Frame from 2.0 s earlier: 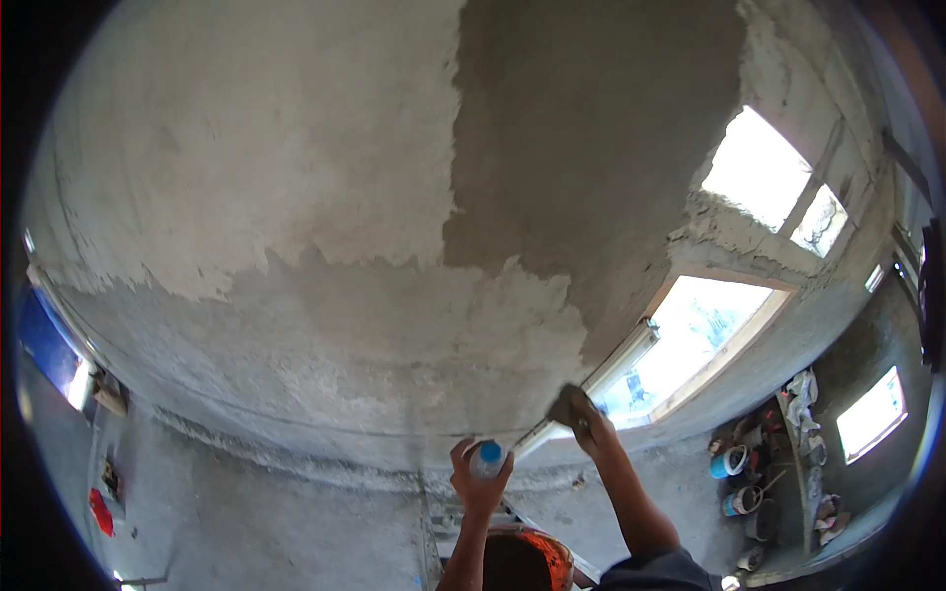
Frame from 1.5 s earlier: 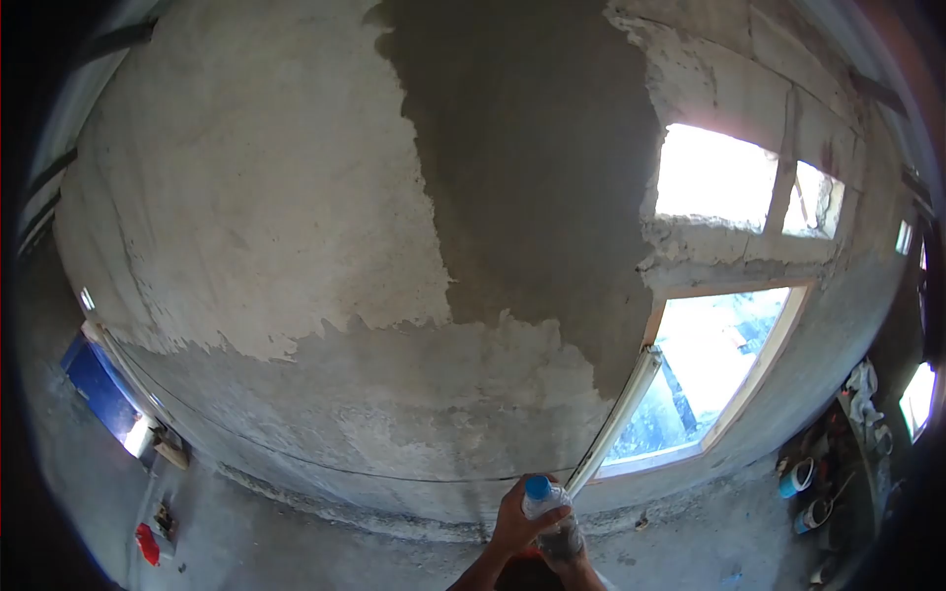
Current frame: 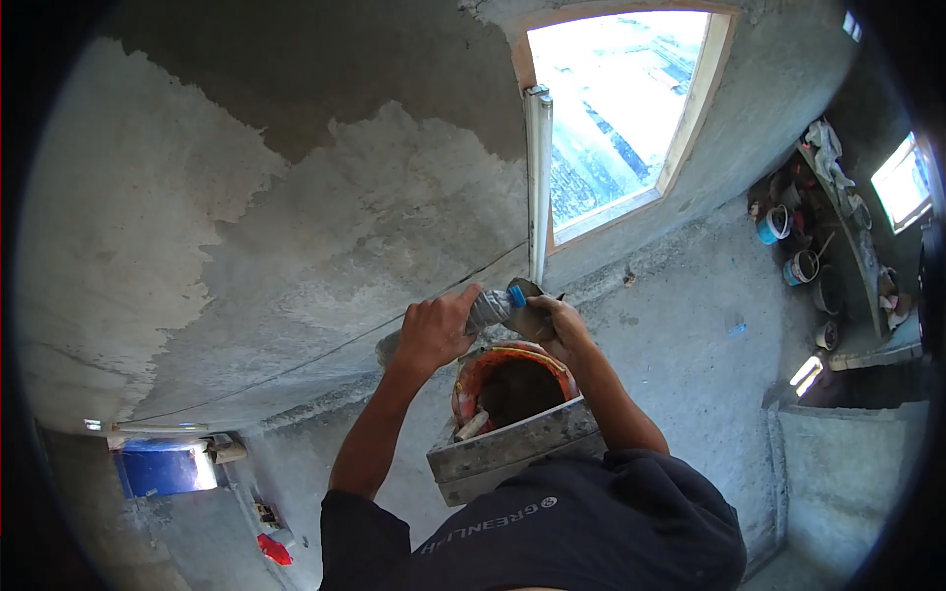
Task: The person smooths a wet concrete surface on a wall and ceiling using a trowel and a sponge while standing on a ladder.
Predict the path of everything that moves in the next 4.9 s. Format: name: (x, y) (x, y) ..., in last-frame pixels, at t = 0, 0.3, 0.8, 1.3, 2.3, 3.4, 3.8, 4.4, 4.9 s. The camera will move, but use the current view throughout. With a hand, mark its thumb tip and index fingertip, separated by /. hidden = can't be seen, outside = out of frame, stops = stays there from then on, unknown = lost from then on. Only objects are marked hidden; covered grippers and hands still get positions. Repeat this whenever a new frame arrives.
clear plastic water bottle with blue cap: (476, 313) (445, 275) (417, 291) (440, 290) stops
cement-stained sponge pad: (528, 309) (513, 297) (477, 220) (415, 25) (397, 32) (370, 107) (356, 115) (328, 47) (445, 146)
left hand: (472, 332)/(473, 289) (461, 290)/(436, 254) (439, 283)/(408, 276) (460, 284)/(427, 276) stops
right hand: (531, 299)/(523, 300) (516, 295)/(512, 299) (471, 215)/(471, 217) (436, 46)/(415, 20) (409, 65)/(383, 33) (398, 115)/(357, 100) (380, 128)/(339, 118) (342, 76)/(311, 53) (439, 138)/(444, 133)

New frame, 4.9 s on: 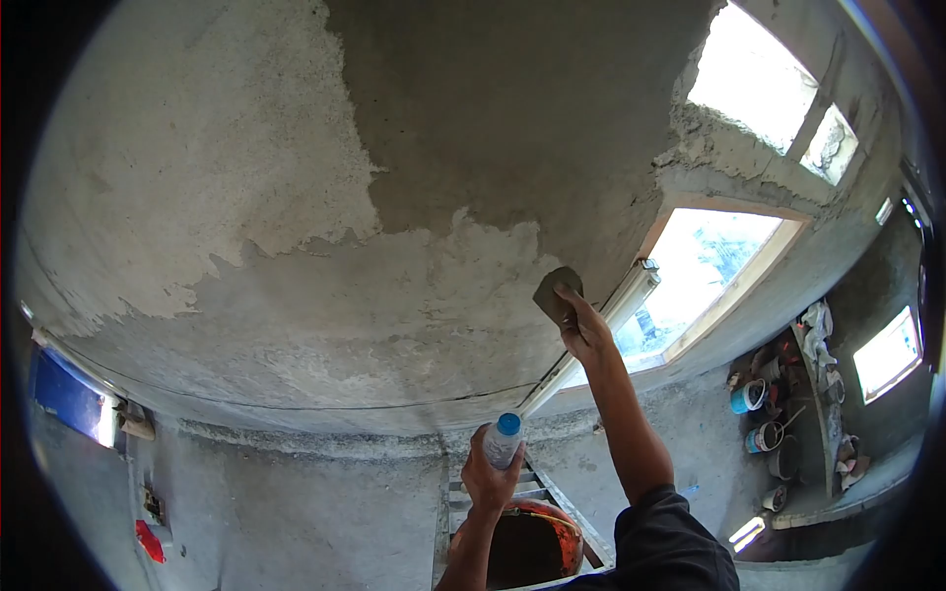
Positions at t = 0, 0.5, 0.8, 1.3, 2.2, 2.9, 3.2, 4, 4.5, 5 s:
cement-stained sponge pad: (557, 294) (551, 125) (557, 180) (572, 195) (545, 225) (655, 140) (584, 231) (660, 117) (648, 107) (641, 105)
right hand: (559, 285)/(557, 277) (541, 170)/(542, 123) (551, 215)/(547, 171) (576, 230)/(572, 186) (568, 248)/(554, 205) (644, 182)/(649, 136) (595, 254)/(589, 212) (660, 160)/(664, 115) (648, 153)/(650, 109) (647, 157)/(647, 112)

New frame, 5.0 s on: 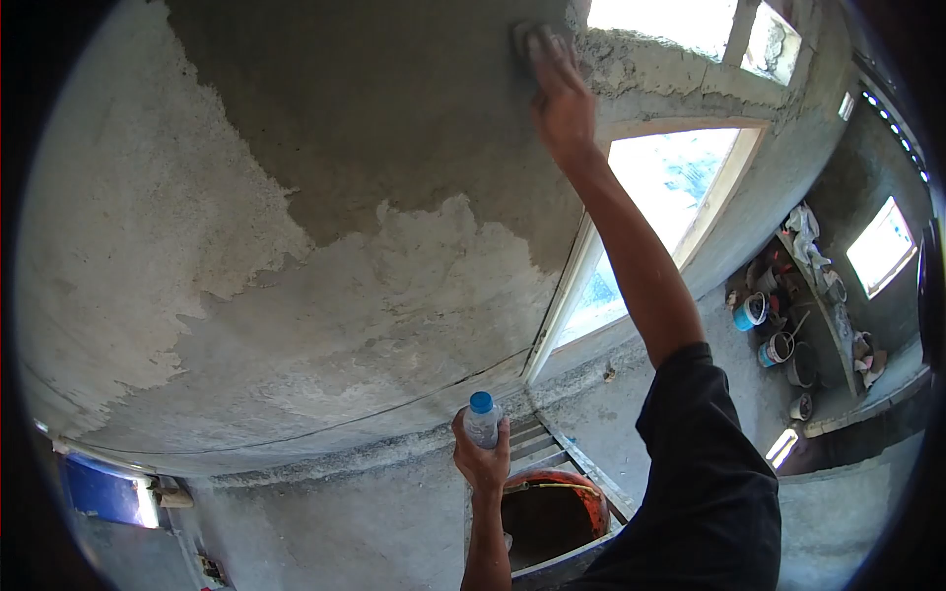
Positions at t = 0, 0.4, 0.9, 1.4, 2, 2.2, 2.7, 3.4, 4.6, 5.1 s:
clear plastic water bottle with blue cap: (482, 423) (480, 422) (480, 421) (480, 420) (482, 421) (481, 420) (478, 421) (476, 420) (569, 468) (574, 470)
cement-stained sponge pad: (534, 44) (568, 72) (553, 59) (552, 44) (550, 53) (519, 190) (527, 168) (556, 372) (619, 449) (611, 456)
left hand: (505, 421)/(468, 410) (503, 422)/(465, 411) (504, 423)/(467, 411) (504, 423)/(467, 412) (505, 423)/(468, 411) (504, 422)/(466, 410) (500, 424)/(463, 413) (498, 421)/(462, 409) (563, 478)/(586, 440) (569, 470)/(596, 437)
right hand: (556, 96)/(540, 49) (574, 115)/(564, 67) (568, 107)/(549, 53) (561, 97)/(542, 38) (562, 107)/(543, 54) (541, 202)/(510, 168) (548, 193)/(522, 158) (551, 359)/(540, 356) (612, 450)/(602, 443) (603, 459)/(596, 452)

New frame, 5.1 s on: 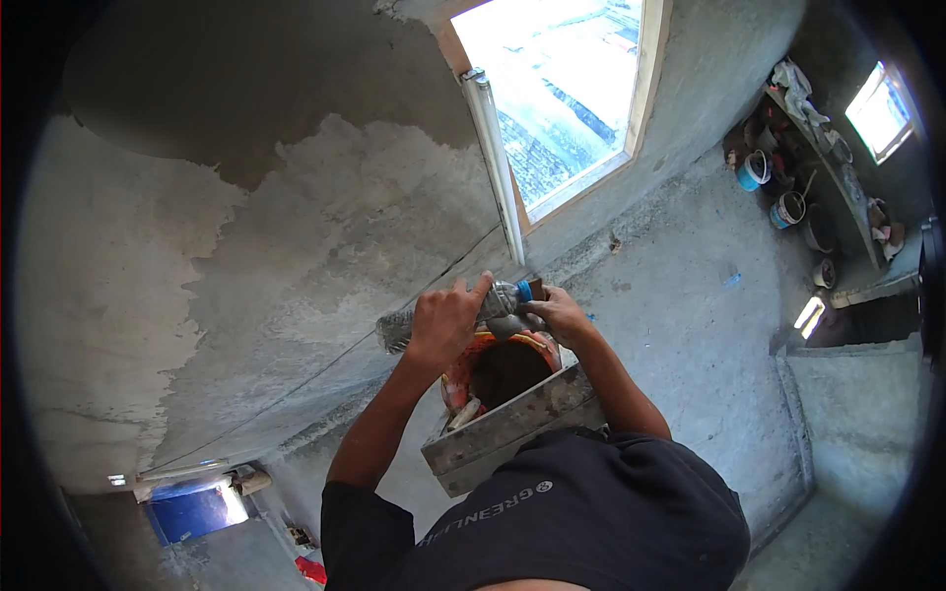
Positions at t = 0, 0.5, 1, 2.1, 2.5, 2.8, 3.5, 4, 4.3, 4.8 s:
clear plastic water bottle with blue cap: (470, 310) (465, 296) (415, 285) (403, 289) (404, 287) stops
cement-stained sponge pad: (529, 300) (525, 301) (543, 254) (499, 151) outside (347, 53) outside outside (358, 44) (344, 30)
left hand: (466, 311)/(484, 275) (459, 307)/(464, 267) (435, 286)/(399, 267) (421, 274)/(390, 278) stops
right hand: (517, 302)/(514, 298) (529, 294)/(522, 293) (539, 243)/(533, 238) (490, 146)/(488, 139) outside (366, 47)/(330, 38) (346, 8)/outside (363, 2)/outside (379, 52)/(337, 43) (363, 36)/(327, 20)

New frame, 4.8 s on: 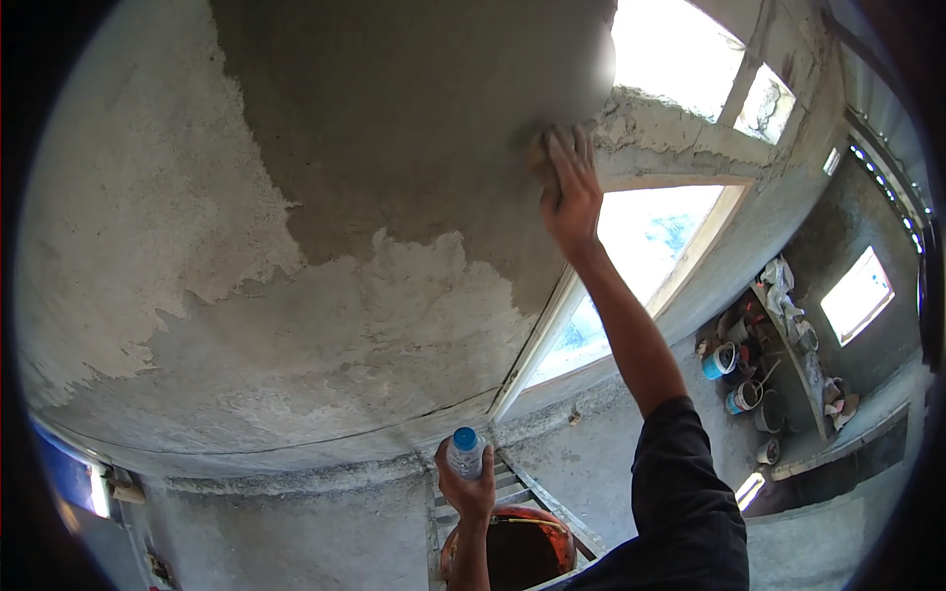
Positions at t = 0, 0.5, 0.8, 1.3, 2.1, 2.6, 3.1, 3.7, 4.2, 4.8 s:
cement-stained sponge pad: (550, 155) (578, 136) (559, 178) (554, 196) (518, 175) (503, 194) (523, 206) (556, 160) (533, 154) (519, 106)
right hand: (557, 175)/(546, 132) (584, 157)/(576, 112) (571, 194)/(560, 152) (561, 215)/(557, 171) (531, 210)/(523, 168) (521, 220)/(511, 176) (538, 230)/(530, 187) (555, 197)/(559, 148) (535, 194)/(535, 151) (549, 147)/(527, 101)

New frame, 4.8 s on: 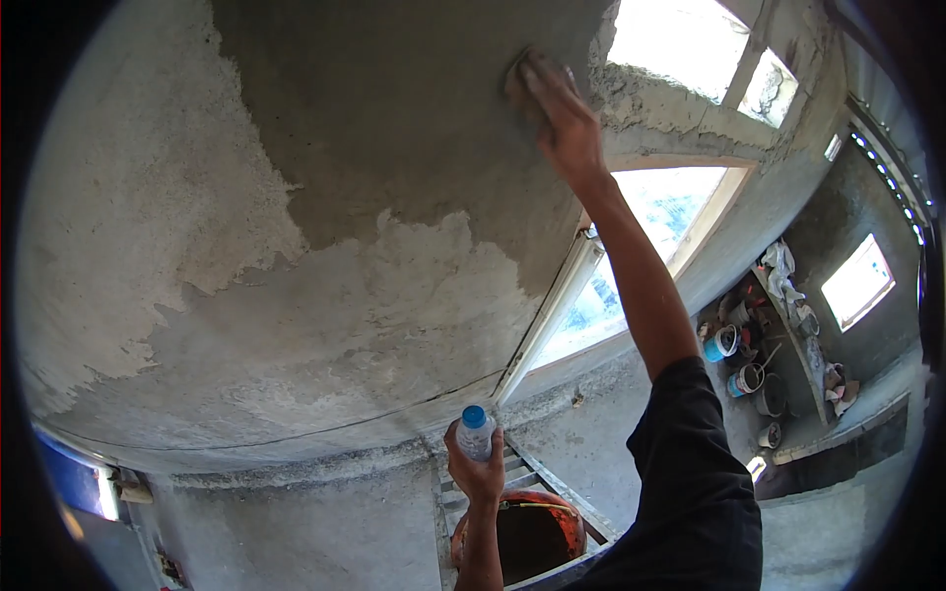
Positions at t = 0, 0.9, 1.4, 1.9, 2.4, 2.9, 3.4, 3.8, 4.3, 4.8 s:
cement-stained sponge pad: (526, 83) (567, 153) (563, 137) (553, 136) (538, 144) (553, 143) (563, 158) (536, 147) (536, 162) (523, 165)
right hand: (557, 124)/(535, 78) (576, 185)/(568, 139) (564, 176)/(563, 126) (550, 173)/(555, 128) (547, 174)/(532, 138) (561, 172)/(557, 133) (566, 181)/(553, 142) (544, 184)/(536, 141) (539, 197)/(531, 158) (534, 201)/(521, 165)

